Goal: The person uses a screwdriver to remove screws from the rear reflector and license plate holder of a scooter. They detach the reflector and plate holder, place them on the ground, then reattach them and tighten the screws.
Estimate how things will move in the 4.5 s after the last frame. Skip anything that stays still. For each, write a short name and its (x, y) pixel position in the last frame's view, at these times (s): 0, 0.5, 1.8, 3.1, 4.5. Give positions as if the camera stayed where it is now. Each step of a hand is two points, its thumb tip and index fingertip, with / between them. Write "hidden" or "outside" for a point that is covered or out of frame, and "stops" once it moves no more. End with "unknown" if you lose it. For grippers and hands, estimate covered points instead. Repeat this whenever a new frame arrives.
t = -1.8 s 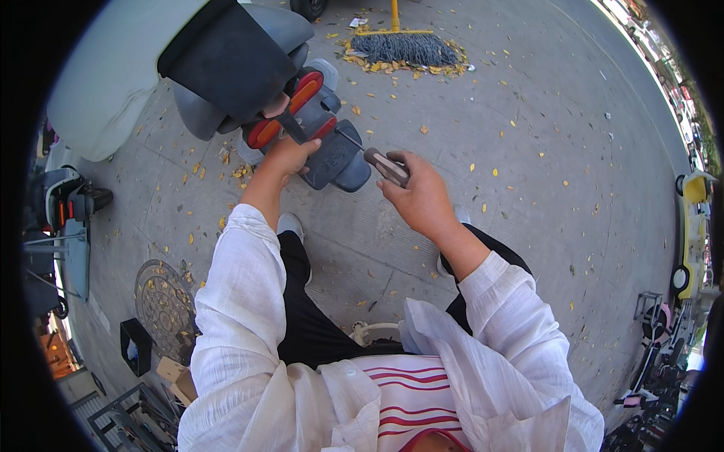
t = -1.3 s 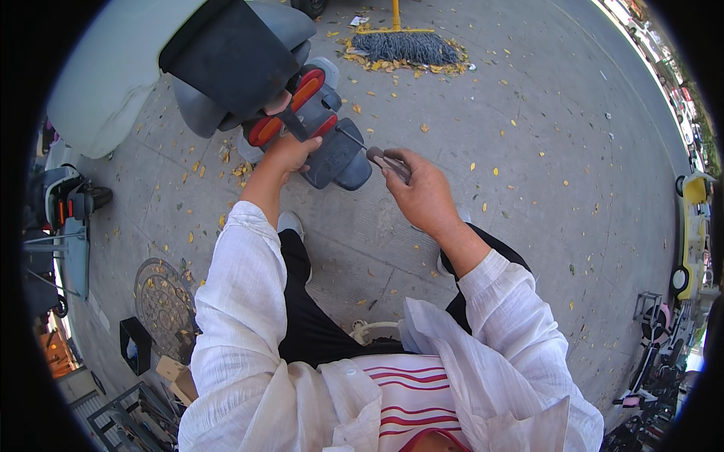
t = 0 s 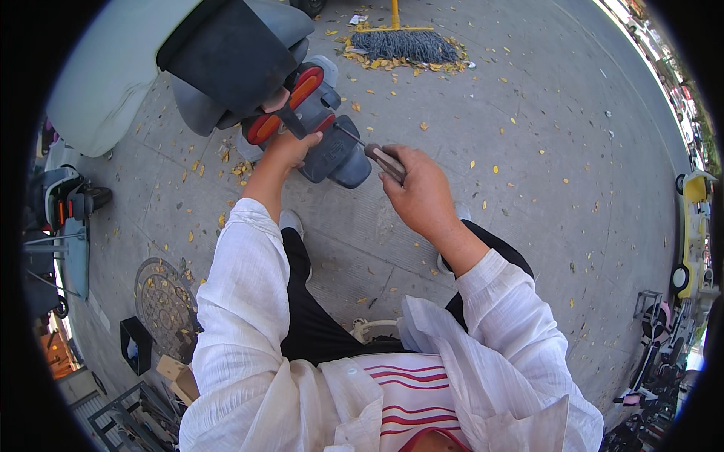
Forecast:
brown-handled screwdriver: (374, 153) (375, 152) (400, 201) (401, 203) (406, 191)
gray plate holder with red reflector: (327, 147) (328, 147) (343, 219) (351, 209) (360, 261)
left hand: (324, 134)/(306, 129) (324, 134)/(309, 130) (333, 209)/(322, 194) (331, 191)/(319, 185) (331, 266)/(334, 264)
right hand: (383, 171)/(395, 151) (386, 176)/(395, 155) (424, 211)/(417, 195) (431, 216)/(421, 197) (433, 204)/(427, 191)

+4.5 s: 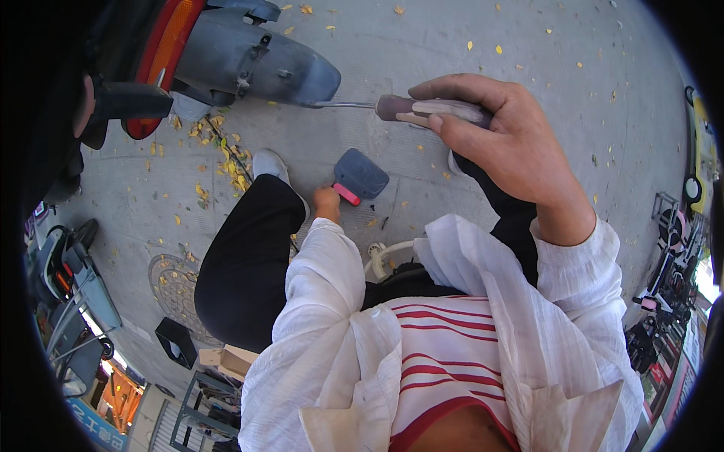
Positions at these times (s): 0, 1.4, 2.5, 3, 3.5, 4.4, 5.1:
brown-handled screwdriver: (394, 108) (384, 90) (397, 79) (422, 66) (420, 51) (292, 106) (294, 108)
left hand: (330, 190)/(332, 186) (241, 83)/(243, 92) (307, 141)/(306, 102) (312, 73)/(296, 37) (326, 91)/(324, 78) (279, 90)/(293, 93) (290, 84)/(298, 87)
right hand: (443, 124)/(428, 101) (424, 107)/(403, 85) (437, 99)/(418, 75) (460, 94)/(442, 65) (461, 82)/(441, 61) (310, 126)/(304, 100) (305, 130)/(297, 98)

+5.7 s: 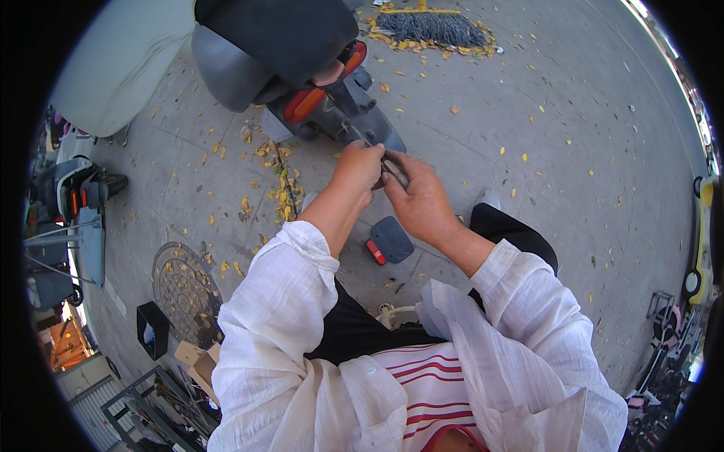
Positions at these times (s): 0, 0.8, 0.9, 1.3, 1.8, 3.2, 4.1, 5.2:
left hand: (382, 144)/(384, 147) (391, 140)/(395, 153) (389, 140)/(395, 152) (348, 133)/(363, 150) (308, 123)/(331, 126) (316, 115)/(330, 115) (313, 113)/(327, 111) (337, 117)/(338, 112)
right hand: (389, 178)/(389, 154) (381, 173)/(387, 181) (381, 174)/(389, 181) (377, 175)/(389, 179) (376, 177)/(385, 181) (377, 180)/(385, 186) (371, 178)/(377, 186) (385, 180)/(398, 186)

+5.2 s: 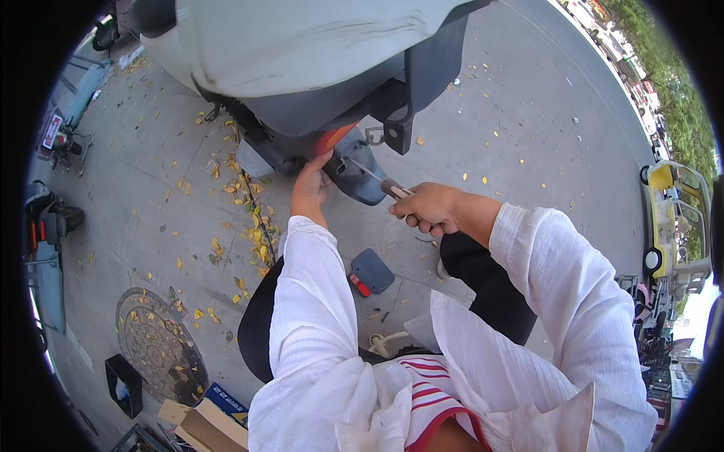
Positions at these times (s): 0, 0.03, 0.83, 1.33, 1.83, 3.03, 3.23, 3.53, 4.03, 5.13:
brown-handled screwdriver: (390, 188) (390, 188) (394, 189) (394, 188) (396, 187) (459, 173) (464, 172) (484, 183) (479, 199) (475, 207)
left hand: (328, 151)/(325, 145) (329, 150)/(327, 145) (336, 147)/(337, 138) (336, 149)/(336, 141) (335, 147)/(338, 140) (330, 242)/(324, 243) (353, 283)/(343, 285) (349, 284)/(343, 293) (319, 271)/(305, 269) (361, 320)/(360, 329)
right hand: (392, 211)/(403, 217) (393, 211)/(404, 217) (404, 210)/(418, 204) (403, 212)/(415, 202) (406, 207)/(419, 199) (455, 196)/(464, 204) (465, 200)/(474, 203) (486, 210)/(493, 207) (487, 228)/(492, 213) (484, 233)/(490, 216)

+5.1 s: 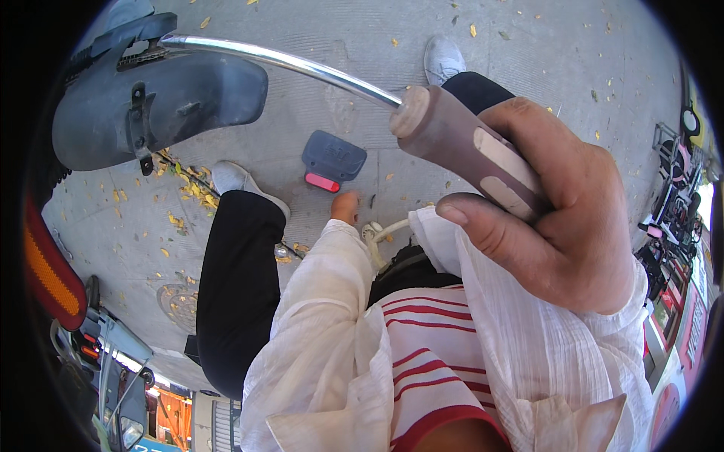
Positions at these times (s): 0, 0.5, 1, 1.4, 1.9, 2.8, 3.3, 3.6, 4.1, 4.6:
brown-handled screwdriver: (424, 120) (419, 128) outside (341, 44) (263, 95) (258, 77) (239, 85) (244, 74) (224, 68) outside
gray plate holder with red reflector: (333, 160) (333, 156) (351, 139) (360, 325) (345, 355) (294, 158) (272, 161) (276, 151) (256, 208) (221, 317)
left hand: (356, 194)/(358, 204) (336, 177)/(336, 183) (308, 140)/(310, 144) (258, 265)/(244, 243) (254, 263)/(238, 245) (159, 147)/(173, 118) (157, 141)/(173, 130) (166, 132)/(180, 134) (195, 156)/(226, 131) (168, 278)/(194, 202)
right hand: (451, 221)/(477, 146) (458, 220)/(481, 162) (430, 117)/(450, 92) (327, 150)/(359, 98) (247, 182)/(281, 156) (255, 107)/(286, 99) (241, 113)/(266, 106) (246, 102)/(270, 98) (221, 121)/(256, 104) (401, 52)/outside

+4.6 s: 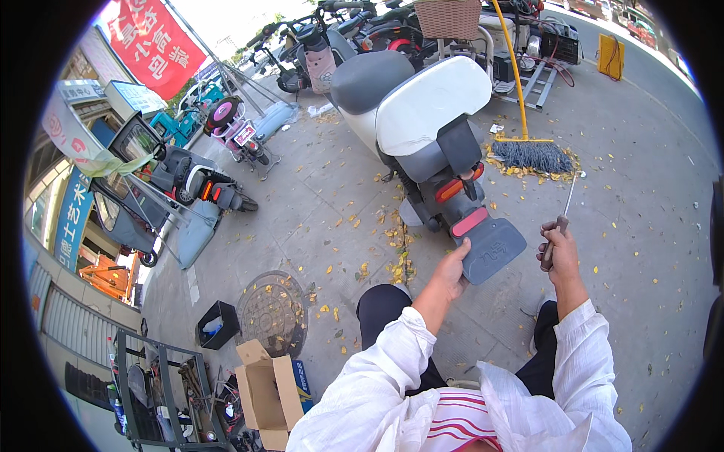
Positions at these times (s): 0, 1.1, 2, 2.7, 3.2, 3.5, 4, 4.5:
brown-handled screwdriver: (562, 223) hidden (522, 221) (525, 221) (530, 219) (505, 249) (519, 250) (518, 245)
gray plate holder with red reflector: (490, 245) (495, 225) (489, 247) (489, 249) (481, 243) (469, 232) (471, 240) (477, 232)
left hand: (467, 237)/(481, 241) (469, 224)/(491, 224) (484, 258)/(482, 250) (482, 260)/(481, 254) (462, 240)/(471, 242) (449, 239)/(472, 235) (459, 241)/(467, 245) (470, 237)/(467, 241)
right hand: (547, 233)/(546, 226) (494, 246)/(493, 245) (506, 232)/(508, 230) (509, 233)/(511, 230) (517, 231)/(518, 228) (495, 256)/(492, 259) (511, 257)/(509, 259) (524, 262)/(525, 244)

